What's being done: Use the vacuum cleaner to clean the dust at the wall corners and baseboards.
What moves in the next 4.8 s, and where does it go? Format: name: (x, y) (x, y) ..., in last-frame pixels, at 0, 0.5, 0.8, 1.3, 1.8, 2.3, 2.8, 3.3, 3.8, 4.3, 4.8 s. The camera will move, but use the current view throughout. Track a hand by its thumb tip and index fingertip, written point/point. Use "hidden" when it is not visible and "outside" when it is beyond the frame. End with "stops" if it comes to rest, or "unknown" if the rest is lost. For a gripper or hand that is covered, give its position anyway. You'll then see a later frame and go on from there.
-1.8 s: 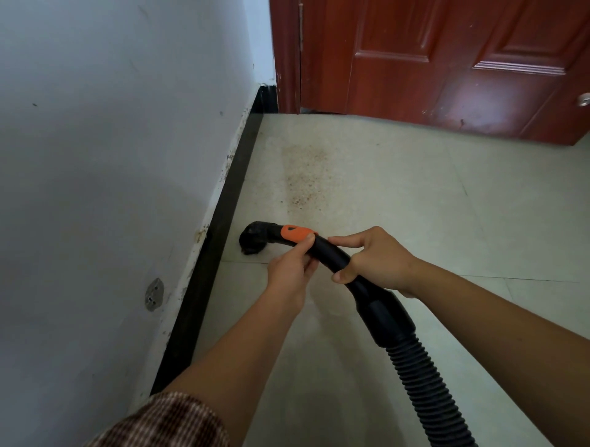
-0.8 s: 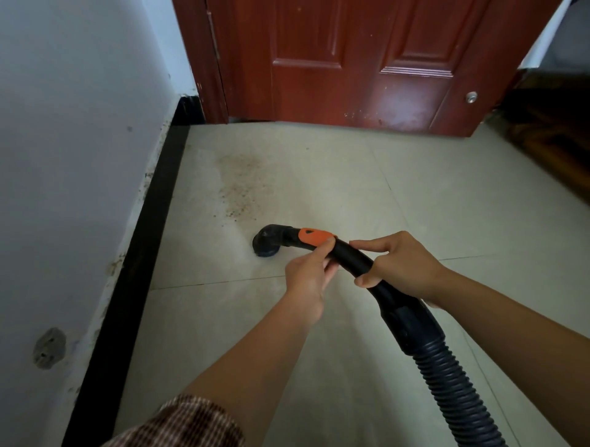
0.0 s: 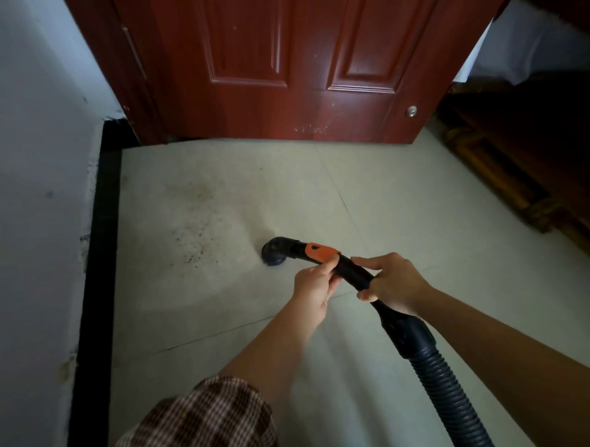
black vacuum hose with orange slider and round brush: (350, 271) (340, 251) (323, 251) (304, 259) (279, 265) (267, 273) (271, 275) (225, 275) (201, 272) (226, 262) (264, 257)
left hand: (340, 258)/(341, 261) (330, 237)/(329, 243) (312, 237)/(311, 245) (292, 246)/(290, 254) (266, 249)/(263, 257) (254, 263)/(246, 266) (259, 265)/(252, 269) (211, 265)/(206, 270) (186, 263)/(184, 267) (212, 253)/(213, 257) (250, 245)/(252, 253)
right hand: (359, 294)/(347, 256) (349, 270)/(337, 239) (335, 270)/(319, 241) (315, 278)/(299, 248) (289, 283)/(273, 254) (282, 293)/(260, 266) (284, 296)/(264, 268) (235, 295)/(215, 268) (208, 290)/(189, 261) (233, 281)/(216, 251) (270, 278)/(258, 246)

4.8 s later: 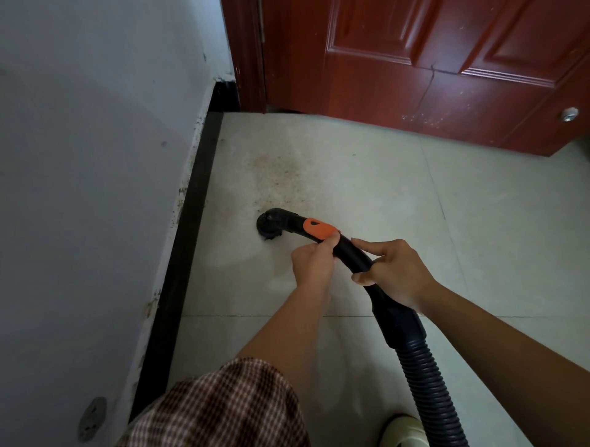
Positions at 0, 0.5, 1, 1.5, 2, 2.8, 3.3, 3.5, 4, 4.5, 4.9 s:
black vacuum hose with orange slider and round brush: (350, 253) (387, 256) (417, 251) (414, 215) (398, 200) (351, 200) (320, 203) (308, 202) (294, 197) (304, 188) (333, 188)
left hand: (336, 236)/(337, 245) (371, 235)/(370, 249) (401, 231)/(398, 244) (398, 202)/(400, 215) (383, 189)/(386, 198) (334, 187)/(338, 198) (304, 191)/(308, 200) (293, 191)/(297, 199) (278, 186)/(282, 194) (289, 177)/(292, 181) (318, 177)/(320, 180)
right hand: (355, 278)/(347, 240) (391, 279)/(384, 241) (420, 273)/(415, 236) (422, 234)/(410, 203) (408, 215)/(392, 190) (364, 214)/(345, 190) (332, 218)/(314, 194) (318, 218)/(302, 193) (301, 212)/(288, 187) (311, 203)/(300, 178) (342, 204)/(328, 177)

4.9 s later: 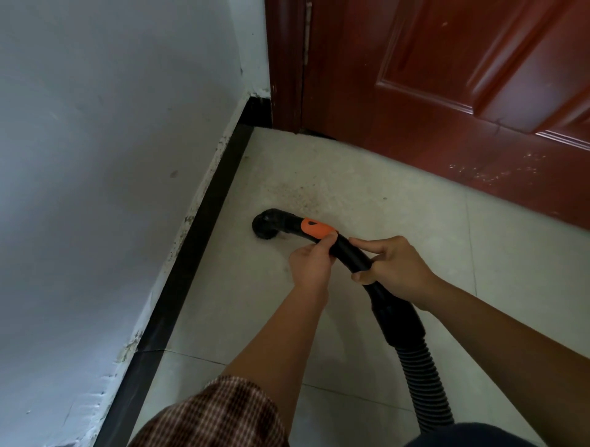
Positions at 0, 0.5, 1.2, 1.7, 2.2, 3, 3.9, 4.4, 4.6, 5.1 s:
black vacuum hose with orange slider and round brush: (348, 254) (379, 262) (436, 269) (451, 258) (426, 235) (380, 202) (405, 239) (381, 239) (371, 239) (342, 237)
left hand: (335, 235)/(336, 241) (364, 242)/(367, 250) (425, 249)/(426, 255) (441, 237)/(440, 247) (418, 216)/(411, 222) (375, 184)/(369, 191) (396, 218)/(386, 226) (371, 220)/(361, 227) (362, 220)/(352, 226) (332, 218)/(321, 224)
right hand: (355, 279)/(346, 240) (387, 289)/(376, 247) (442, 298)/(436, 256) (453, 284)/(452, 246) (430, 257)/(427, 223) (382, 218)/(382, 190) (412, 261)/(403, 227) (389, 262)/(379, 229) (381, 262)/(368, 230) (349, 258)/(336, 231)

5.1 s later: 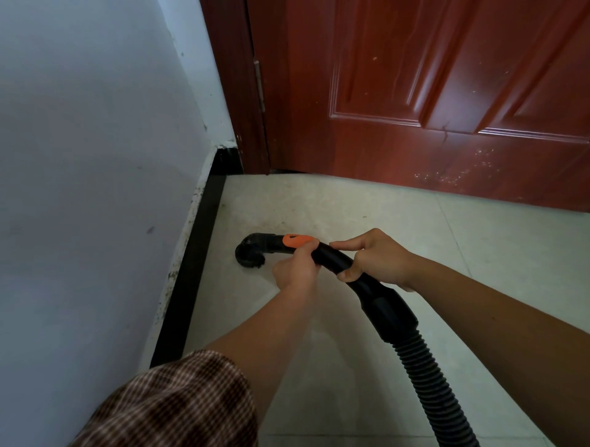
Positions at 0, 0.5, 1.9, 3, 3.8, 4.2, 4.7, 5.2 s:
black vacuum hose with orange slider and round brush: (332, 258) (301, 250) (293, 219) (330, 229) (364, 233) (388, 236) (401, 229) (377, 214)
left hand: (318, 243)/(309, 251) (289, 235)/(281, 243) (284, 207)/(281, 211) (317, 217)/(311, 222) (351, 219)/(345, 224) (376, 219)/(369, 225) (391, 211)/(384, 219) (372, 198)/(368, 205)
right hand: (344, 278)/(324, 252) (310, 269)/(293, 242) (296, 233)/(291, 206) (338, 247)/(324, 220) (371, 252)/(358, 223) (398, 257)/(384, 226) (407, 248)/(399, 216) (382, 230)/(378, 202)

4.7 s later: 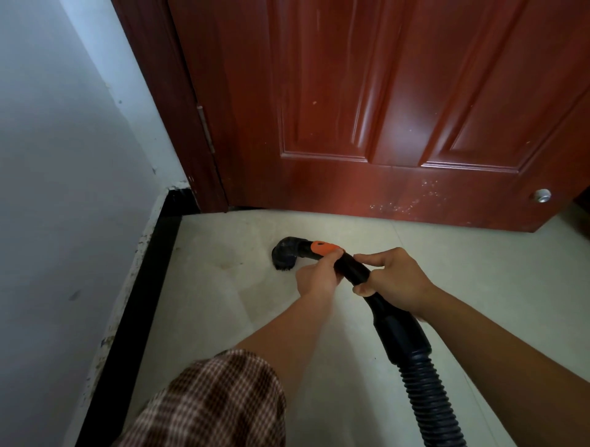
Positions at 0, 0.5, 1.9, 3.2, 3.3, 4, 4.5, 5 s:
black vacuum hose with orange slider and round brush: (352, 269) (331, 252) (281, 267) (369, 289) (372, 293) (346, 283) (309, 263) (289, 238)
left hand: (341, 250)/(337, 258) (325, 236)/(321, 243) (271, 250)/(269, 259) (355, 267)/(353, 276) (357, 271)/(353, 280) (333, 260)/(330, 270) (301, 247)/(299, 254) (282, 224)/(281, 232)
right hand: (358, 291)/(350, 256) (335, 270)/(330, 240) (286, 285)/(277, 255) (376, 315)/(366, 276) (381, 320)/(368, 281) (349, 304)/(341, 269) (311, 281)/(307, 250) (287, 253)/(285, 224)

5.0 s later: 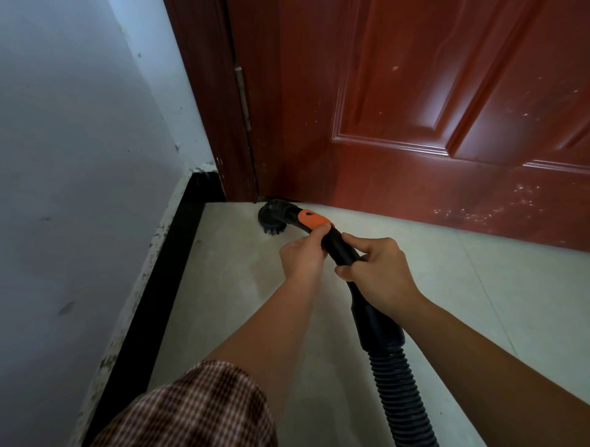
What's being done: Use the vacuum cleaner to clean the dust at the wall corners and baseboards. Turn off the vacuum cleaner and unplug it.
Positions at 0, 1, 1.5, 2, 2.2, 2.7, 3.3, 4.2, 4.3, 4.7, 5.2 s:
black vacuum hose with orange slider and round brush: (339, 248) (273, 256) (274, 288) (272, 332) (279, 353) (364, 441) outside hidden hidden hidden hidden
left hand: (329, 228)/(328, 238) (264, 236)/(263, 249) (262, 266)/(262, 281) (256, 307)/(255, 314) (258, 326)/(258, 326) (338, 400)/(342, 405) outside unknown
right hand: (338, 268)/(336, 229) (273, 276)/(271, 242) (278, 314)/(270, 273) (284, 366)/(262, 320) (292, 390)/(266, 341) outside/(345, 413) outside unknown

